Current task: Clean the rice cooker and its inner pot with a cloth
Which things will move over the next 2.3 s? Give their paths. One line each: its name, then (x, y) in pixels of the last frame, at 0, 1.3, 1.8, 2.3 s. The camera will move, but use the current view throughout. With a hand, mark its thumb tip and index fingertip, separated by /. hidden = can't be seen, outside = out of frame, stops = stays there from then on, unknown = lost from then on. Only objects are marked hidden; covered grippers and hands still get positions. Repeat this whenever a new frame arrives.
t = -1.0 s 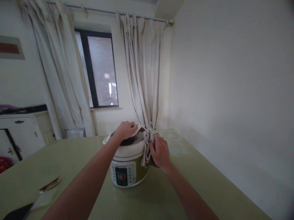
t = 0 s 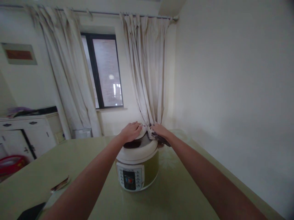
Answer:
gray patterned cloth: (158, 136) hidden hidden (139, 176)

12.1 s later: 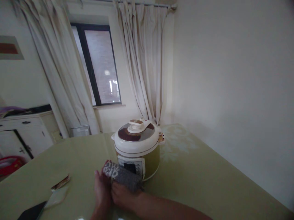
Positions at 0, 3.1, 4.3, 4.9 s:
gray patterned cloth: (122, 175) (175, 192) (165, 200) (169, 208)
left hand: (98, 168)/(109, 160) (171, 179)/(169, 177) (159, 208)/(151, 188) outside/(163, 198)
right hand: (111, 193)/(110, 198) (192, 163)/(175, 165) (178, 207)/(174, 181) (182, 195)/(180, 192)

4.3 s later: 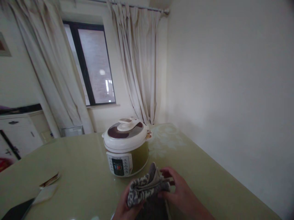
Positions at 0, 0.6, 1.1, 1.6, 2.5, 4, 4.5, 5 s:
gray patterned cloth: (149, 191) (151, 197) (152, 192) (155, 189) (156, 183) stops
left hand: (141, 197)/(138, 182) (147, 215)/(147, 189) unknown
right hand: (159, 196)/(158, 174) (161, 184)/(161, 182) (161, 180)/(162, 171) (164, 176)/(161, 167) (124, 122)/(130, 117) (115, 123)/(120, 121) unknown

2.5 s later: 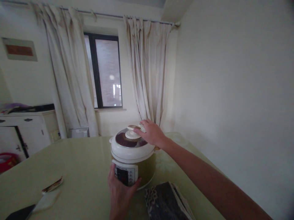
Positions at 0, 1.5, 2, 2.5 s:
left hand: (136, 175)/(112, 162) (124, 174)/(105, 158) stops
right hand: (134, 129)/(140, 124) (123, 129)/(128, 127) unknown

